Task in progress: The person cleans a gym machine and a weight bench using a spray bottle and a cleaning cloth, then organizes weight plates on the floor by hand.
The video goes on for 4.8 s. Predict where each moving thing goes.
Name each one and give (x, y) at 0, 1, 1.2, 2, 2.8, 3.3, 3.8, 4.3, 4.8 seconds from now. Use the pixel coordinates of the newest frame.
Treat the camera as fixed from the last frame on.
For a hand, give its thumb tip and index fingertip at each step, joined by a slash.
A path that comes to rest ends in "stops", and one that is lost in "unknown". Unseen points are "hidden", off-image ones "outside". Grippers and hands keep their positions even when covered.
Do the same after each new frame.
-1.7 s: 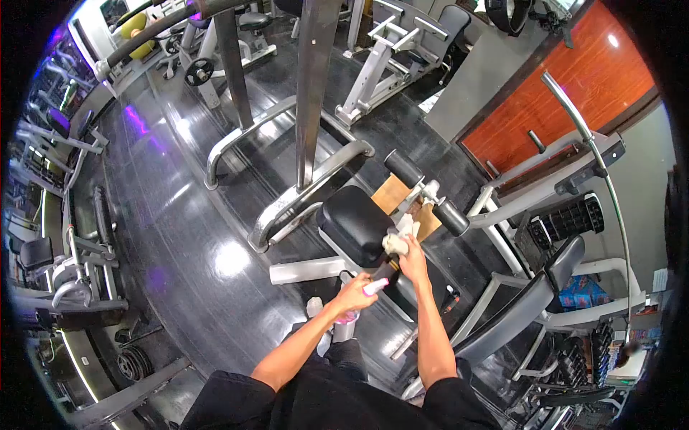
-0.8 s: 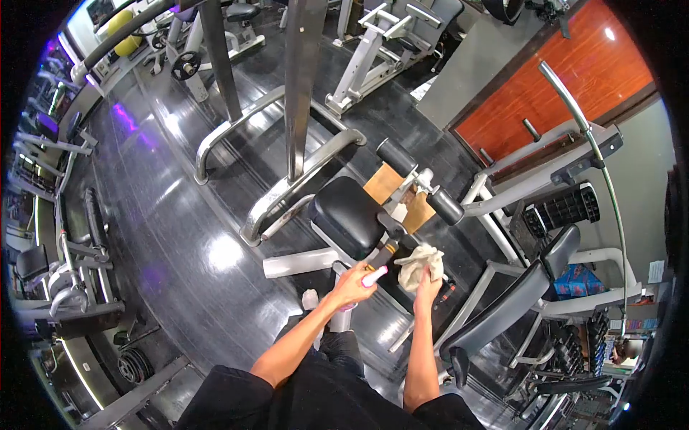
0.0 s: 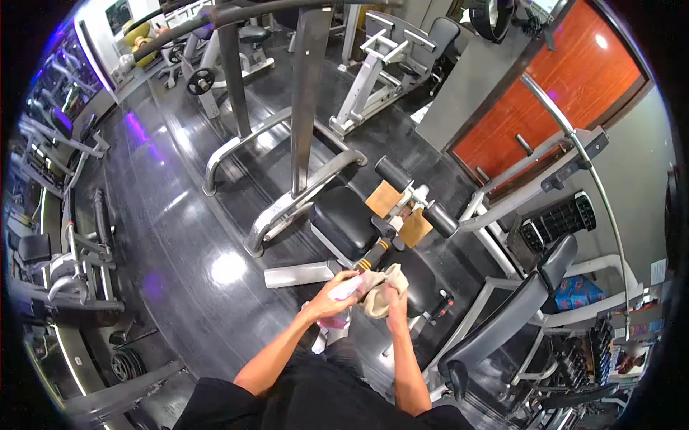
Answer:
spray bottle with pink nozzle: (340, 301) (314, 425) (286, 428) (226, 360) (238, 329) stops
beige cleaning cloth: (383, 289) (326, 387) (304, 392) (250, 343) (250, 321) stops
left hand: (355, 298)/(358, 273) (325, 414)/(315, 398) (293, 416)/(285, 407) (233, 357)/(226, 355) (245, 331)/(236, 325) (249, 356)/(244, 352) (268, 385)/(272, 379) (348, 279)/(347, 267) (365, 273)/(363, 269)
right hand: (387, 289)/(393, 275) (329, 391)/(323, 381) (309, 394)/(302, 381) (251, 343)/(253, 338) (254, 325)/(258, 316) (253, 335)/(253, 333) (305, 358)/(302, 353) (386, 271)/(387, 264) (374, 260)/(371, 257)

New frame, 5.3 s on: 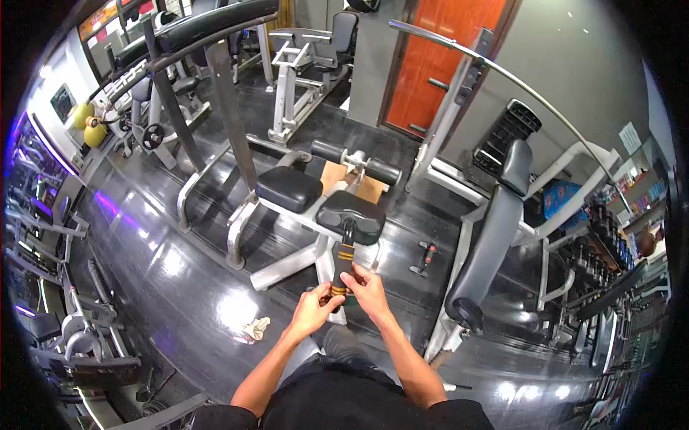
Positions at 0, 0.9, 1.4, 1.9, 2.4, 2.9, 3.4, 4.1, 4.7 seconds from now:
black push-up bar with yellow stripes: (343, 267) (451, 290) (462, 269) (450, 249) (424, 238) (409, 245) (406, 248) (406, 247) (403, 255)
left hand: (341, 298)/(335, 285) (447, 315)/(443, 304) (462, 289)/(455, 279) (453, 264)/(446, 257) (426, 247)/(422, 243) (407, 253)/(403, 249) stops
right hand: (343, 276)/(345, 265) (447, 304)/(448, 295) (465, 276)/(460, 272) (453, 256)/(450, 254) (425, 242)/(423, 242) (409, 248)/(408, 248) stops

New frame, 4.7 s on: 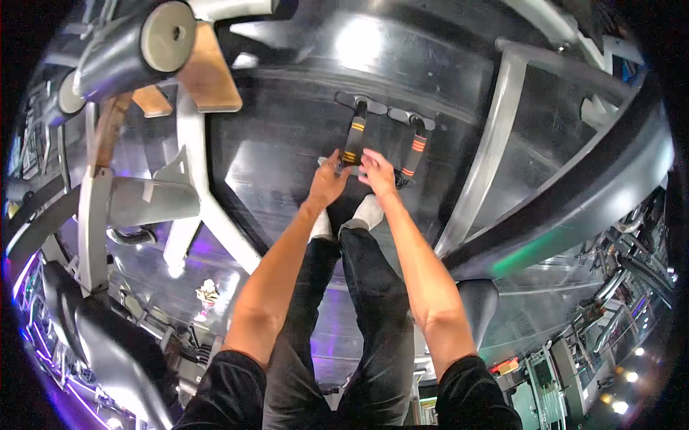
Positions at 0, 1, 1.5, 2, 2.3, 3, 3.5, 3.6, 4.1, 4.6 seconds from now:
spray bottle with pink nozzle: (202, 313) (202, 313) (202, 313) (202, 313) (202, 313) (202, 313) (202, 313) (202, 313) (205, 311) (194, 341)
beige cleaning cloth: (208, 292) (208, 292) (208, 292) (208, 292) (208, 292) (208, 292) (208, 292) (208, 292) (203, 289) (214, 339)
left hand: (347, 168)/(338, 151) outside outside outside outside (204, 423)/(201, 417) (214, 343)/(213, 336) (217, 328)/(215, 321) (214, 292)/(212, 286) (213, 333)/(217, 331)

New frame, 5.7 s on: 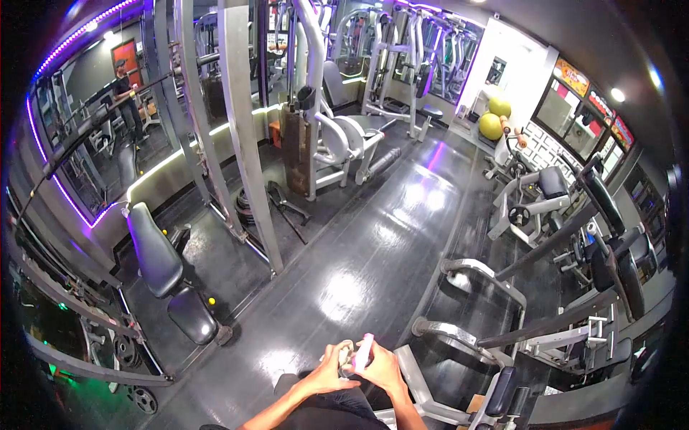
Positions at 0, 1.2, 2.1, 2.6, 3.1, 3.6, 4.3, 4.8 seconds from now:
spray bottle with pink nozzle: (360, 357) (235, 348) (213, 144) (204, 94) (212, 80) (217, 84) (211, 133) (211, 135)
beige cleaning cloth: (346, 357) (267, 325) (292, 203) (285, 152) (267, 112) (267, 44) (252, 91) (245, 58)
left hand: (359, 383)/(349, 342) (238, 352)/(232, 332) (219, 139)/(218, 118) (210, 85)/(213, 69) (217, 71)/(222, 61) (221, 75)/(225, 67) (211, 128)/(212, 117) (210, 129)/(212, 120)
right hand: (347, 366)/(363, 346) (269, 329)/(262, 321) (301, 198)/(293, 191) (288, 145)/(288, 138) (264, 100)/(270, 94) (248, 44)/(264, 32) (231, 96)/(224, 82) (220, 63)/(215, 47)

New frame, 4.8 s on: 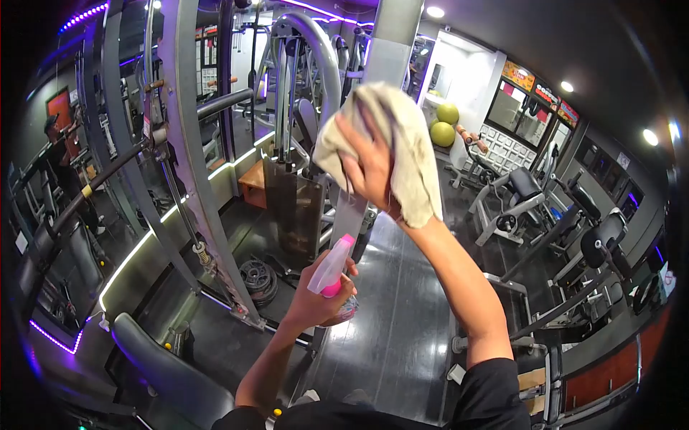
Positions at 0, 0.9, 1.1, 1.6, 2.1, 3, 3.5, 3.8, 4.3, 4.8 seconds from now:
spray bottle with pink nozzle: (333, 284) (324, 283) (325, 281) (319, 277) (312, 270) (332, 284) (317, 284) (320, 280) (315, 284) (321, 277)
beige cleaning cloth: (385, 148) (377, 225) (380, 207) (390, 143) (384, 118) (398, 101) (361, 201) (384, 100) (357, 244) (386, 108)
left hand: (353, 285)/(351, 268) (343, 284)/(343, 256) (344, 283)/(345, 255) (340, 278)/(339, 250) (332, 270)/(331, 246) (351, 288)/(354, 265) (334, 288)/(337, 264) (337, 283)/(339, 260) (331, 286)/(330, 267) (339, 282)/(340, 261)
right hand: (349, 156)/(341, 119) (360, 216)/(353, 185) (363, 195)/(345, 159) (365, 139)/(356, 110) (368, 112)/(358, 76) (377, 101)/(378, 59) (357, 206)/(349, 168) (368, 80)/(375, 48) (339, 257)/(337, 226) (367, 92)/(377, 50)

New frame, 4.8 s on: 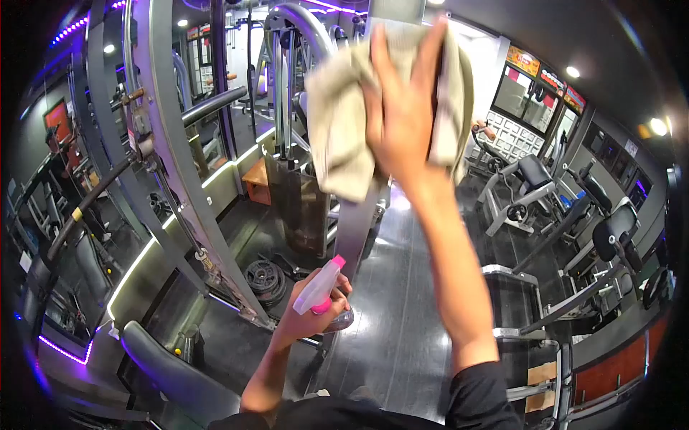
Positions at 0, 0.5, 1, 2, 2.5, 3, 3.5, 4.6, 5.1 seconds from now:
spray bottle with pink nozzle: (323, 298) (312, 285) (319, 290) (311, 258) (295, 254) (295, 257) (296, 259) (297, 265) (289, 267)
beige cleaning cloth: (390, 105) outside (416, 117) (414, 63) (369, 217) (401, 48) (398, 56) (373, 167) (406, 50)
left hand: (343, 302)/(344, 280) (333, 288)/(333, 261) (343, 291)/(340, 267) (331, 263)/(335, 235) (316, 265)/(322, 238) (314, 269)/(321, 245) (315, 272)/(324, 252) (319, 276)/(326, 248) (312, 278)/(316, 251)
right hand: (365, 85)/(375, 32) outside (379, 81)/(395, 73) (404, 42)/(397, 9) (349, 183)/(360, 182) (363, 39)/(368, 14) (385, 38)/(388, 18) (369, 148)/(367, 105) (369, 73)/(365, 32)

